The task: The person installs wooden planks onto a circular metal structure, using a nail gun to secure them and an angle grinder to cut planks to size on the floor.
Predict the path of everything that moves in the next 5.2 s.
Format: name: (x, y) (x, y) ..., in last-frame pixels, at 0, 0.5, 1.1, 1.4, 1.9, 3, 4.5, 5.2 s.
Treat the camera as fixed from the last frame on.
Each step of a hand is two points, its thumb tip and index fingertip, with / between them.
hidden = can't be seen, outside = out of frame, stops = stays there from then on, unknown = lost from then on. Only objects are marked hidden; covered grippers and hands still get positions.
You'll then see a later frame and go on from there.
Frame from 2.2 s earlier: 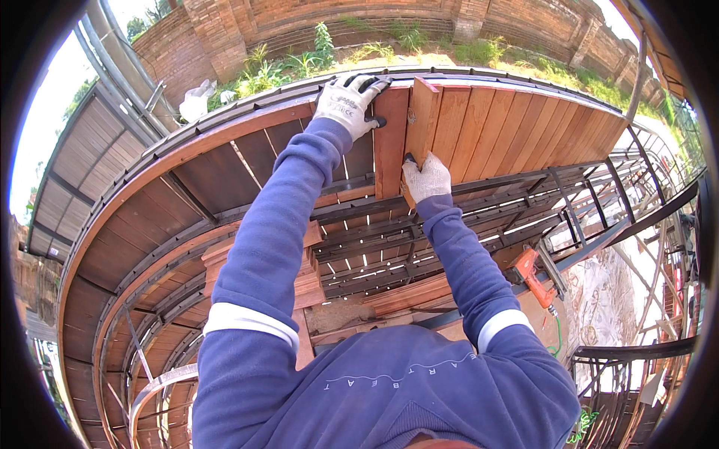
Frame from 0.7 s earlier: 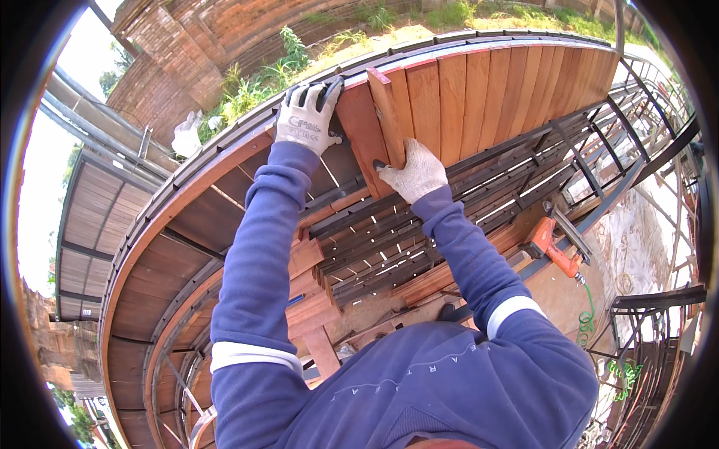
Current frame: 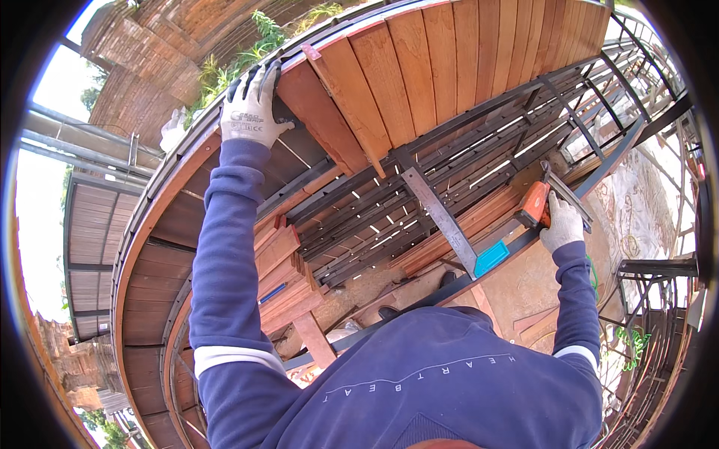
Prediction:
orange nail gun: (548, 203) (551, 200) (581, 256) (452, 235) (367, 208) (363, 192) (335, 145) (567, 227)
right hand: (549, 229)/(555, 193) (558, 226)/(557, 188) (564, 278)/(572, 249) (437, 262)/(444, 228) (365, 216)/(370, 203) (356, 211)/(357, 211) (342, 172)/(344, 172) (562, 240)/(572, 208)

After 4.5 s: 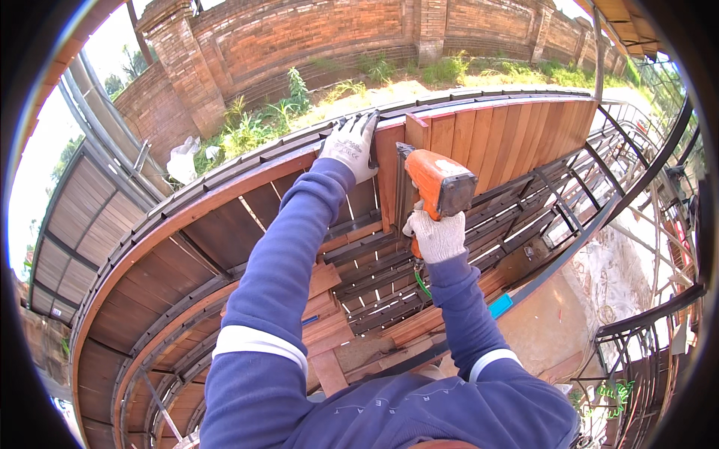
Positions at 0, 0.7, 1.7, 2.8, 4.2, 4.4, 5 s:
wooden spacer board with metal rings: (418, 135) (418, 135) (418, 135) (418, 135) (532, 256) (535, 261) (555, 309)
orange nail gun: (431, 187) (555, 268) (530, 260) (544, 265) stops
reddish wooden plank: hidden hidden (266, 287) (266, 287) (266, 287) (266, 287) (278, 267)
left hand: (374, 165)/(373, 114) (360, 145)/(355, 117) (421, 343)/(410, 328) (426, 344)/(415, 331) (426, 342)/(417, 331) (377, 340)/(366, 328) (265, 278)/(260, 275)
right hand: (414, 215)/(415, 215) (555, 283)/(562, 258) (528, 277)/(534, 251) (505, 248)/(510, 229) (536, 254)/(529, 245) (540, 258)/(534, 249) (554, 315)/(553, 304)

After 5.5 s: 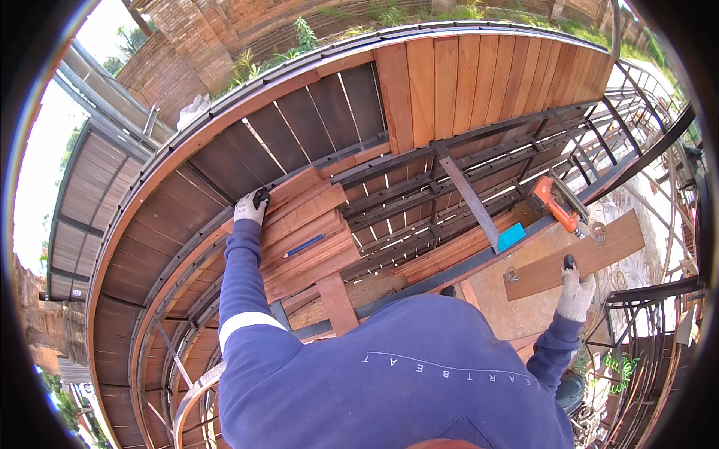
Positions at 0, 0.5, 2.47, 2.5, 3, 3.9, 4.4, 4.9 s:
wooden spacer board with metal rings: (574, 257) (569, 216) (501, 144) (494, 140) (396, 92) stops
reddish wooden plank: (286, 191) (257, 134) (367, 109) (368, 110) (368, 108) (368, 110) (372, 109) (366, 108)
left hand: (262, 200)/(257, 191) (230, 164)/(226, 154) (351, 71)/(339, 55) (352, 71)/(340, 55) (352, 70)/(341, 58) (355, 86)/(352, 48) (353, 101)/(354, 48) (348, 105)/(346, 49)
right hand: (568, 268)/(569, 256) (561, 235)/(563, 221) (485, 170)/(486, 159) (479, 165)/(479, 155) (393, 111)/(400, 108) (385, 115)/(394, 108) (385, 121)/(395, 108) (531, 188)/(532, 162)

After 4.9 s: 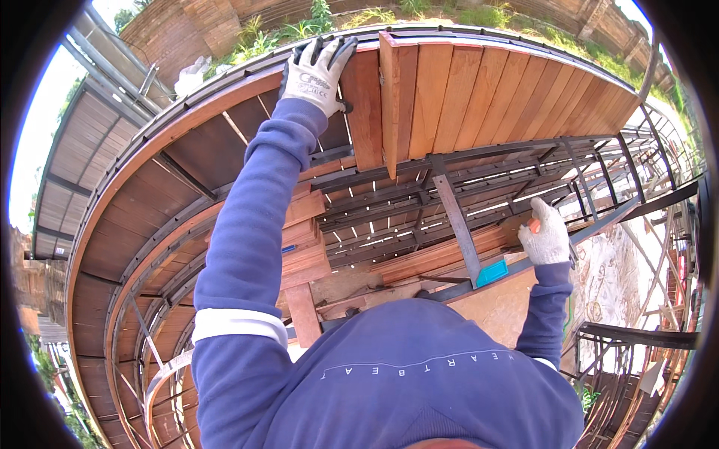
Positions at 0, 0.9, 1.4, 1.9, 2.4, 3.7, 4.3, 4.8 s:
orange nail gun: (535, 228) (542, 235) (548, 250) (568, 274) (397, 196) (379, 199) (385, 195) (402, 139)
left hand: (344, 104)/(352, 41) (332, 103)/(332, 42) (329, 103)/(329, 40) (334, 102)/(335, 40) (348, 103)/(350, 41) (348, 105)/(352, 44) (347, 108)/(351, 44) (348, 106)/(343, 37)
right hand: (526, 229)/(535, 201) (545, 262)/(550, 230) (545, 273)/(557, 255) (507, 293)/(520, 271) (379, 224)/(381, 221) (373, 217)/(381, 200) (379, 215)/(384, 200) (381, 174)/(384, 172)

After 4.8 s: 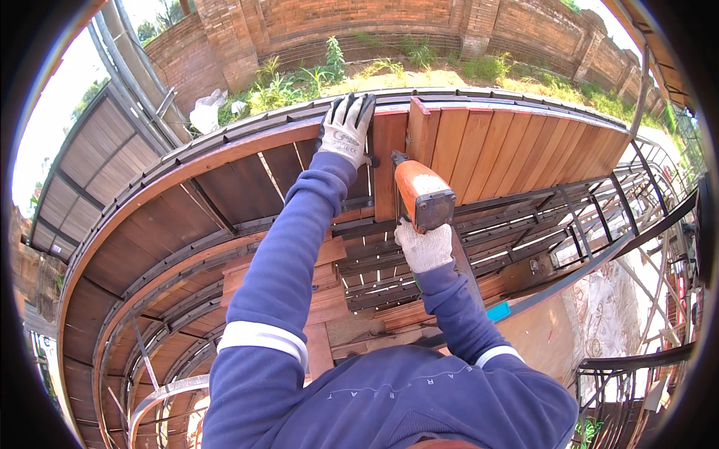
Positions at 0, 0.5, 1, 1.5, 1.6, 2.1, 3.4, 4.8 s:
wooden spacer board with metal rings: (420, 135) (420, 135) (420, 135) (420, 135) (420, 135) (420, 135) (420, 135) (408, 158)
orange nail gun: (421, 195) (427, 165) (428, 167) (419, 167) (424, 173) (538, 266) (541, 277) (542, 277)
left hand: (370, 162)/(372, 97) (370, 160)/(372, 104) (370, 159)/(372, 103) (372, 161)/(372, 102) (369, 161)/(370, 102) (363, 152)/(358, 97) (409, 310)/(395, 292) (409, 213)/(396, 220)
right hand: (400, 226)/(403, 223) (404, 192)/(408, 185) (404, 197)/(406, 188) (398, 199)/(402, 193) (404, 207)/(407, 200) (529, 291)/(540, 261) (537, 296)/(549, 266) (542, 299)/(546, 273)

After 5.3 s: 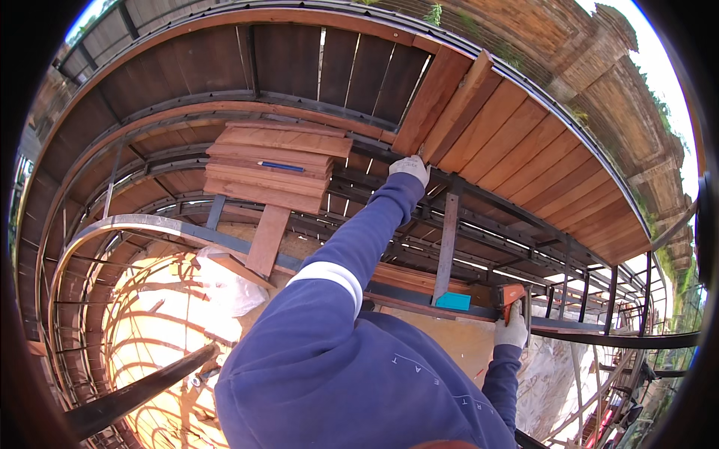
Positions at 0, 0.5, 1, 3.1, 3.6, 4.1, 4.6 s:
wooden spacer board with metal rings: (455, 109) (454, 112) (452, 112) (193, 215) (193, 214) (194, 217) (194, 220)
try square with turquoise handle: (446, 255) (446, 255) (446, 255) (452, 254) (478, 201) (408, 125) (409, 146)
left hand: (428, 165)/(414, 165) (418, 167)/(405, 162) (395, 106)/(394, 106) (199, 220)/(193, 207) (197, 221)/(194, 212) (197, 226)/(192, 217) (197, 229)/(190, 217)
right hand: (503, 321)/(519, 299) (504, 323)/(519, 301) (502, 325)/(517, 304) (452, 308)/(449, 296) (455, 252)/(454, 240) (414, 160)/(412, 152) (418, 168)/(414, 155)

